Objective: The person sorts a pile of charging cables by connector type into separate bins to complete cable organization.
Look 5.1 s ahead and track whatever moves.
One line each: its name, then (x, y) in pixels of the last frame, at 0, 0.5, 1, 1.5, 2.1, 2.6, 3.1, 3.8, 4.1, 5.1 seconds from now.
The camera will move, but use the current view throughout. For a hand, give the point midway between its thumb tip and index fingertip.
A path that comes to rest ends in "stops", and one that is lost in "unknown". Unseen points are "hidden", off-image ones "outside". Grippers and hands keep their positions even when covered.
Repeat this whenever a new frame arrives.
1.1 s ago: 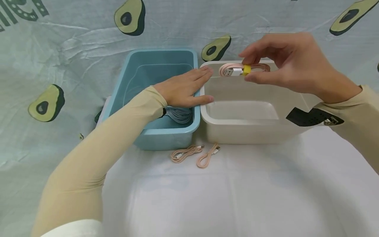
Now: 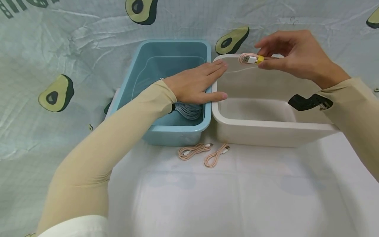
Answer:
pink cable with yellow tie: (259, 59) (260, 70) (245, 111) stops
right hand: (256, 58) (254, 70) (254, 72) (254, 72) (251, 71) (242, 95) (228, 132) (212, 167) (211, 164) (212, 161)

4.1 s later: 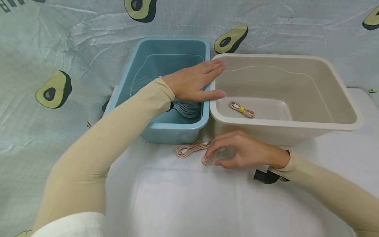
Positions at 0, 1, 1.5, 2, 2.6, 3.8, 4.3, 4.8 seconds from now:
thin looped pink cable: (211, 157) (211, 158) (212, 159) (216, 159) (219, 162) (230, 173) (250, 173) (282, 159)
right hand: (209, 162) (210, 159) (209, 160) (210, 159) (212, 165) (222, 173) (239, 173) (271, 157)

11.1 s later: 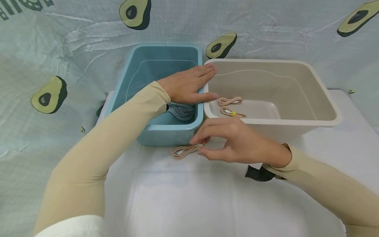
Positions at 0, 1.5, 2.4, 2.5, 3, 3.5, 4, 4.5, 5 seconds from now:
coiled pink cable: (187, 150) (187, 151) (190, 156) stops
right hand: (194, 150) (187, 152) (187, 157) stops

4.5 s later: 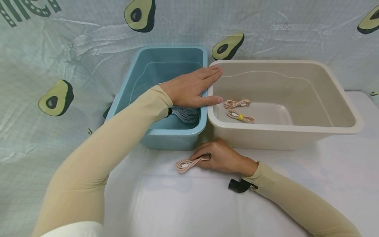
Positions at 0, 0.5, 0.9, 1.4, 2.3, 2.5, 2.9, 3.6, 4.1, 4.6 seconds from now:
coiled pink cable: (192, 163) (192, 162) (191, 163) (189, 165) (195, 166) (198, 162) (206, 141) (229, 108) (247, 91) (257, 68)
right hand: (191, 162) (191, 162) (190, 162) (191, 163) (201, 162) (204, 157) (214, 137) (235, 107) (250, 91) (263, 72)

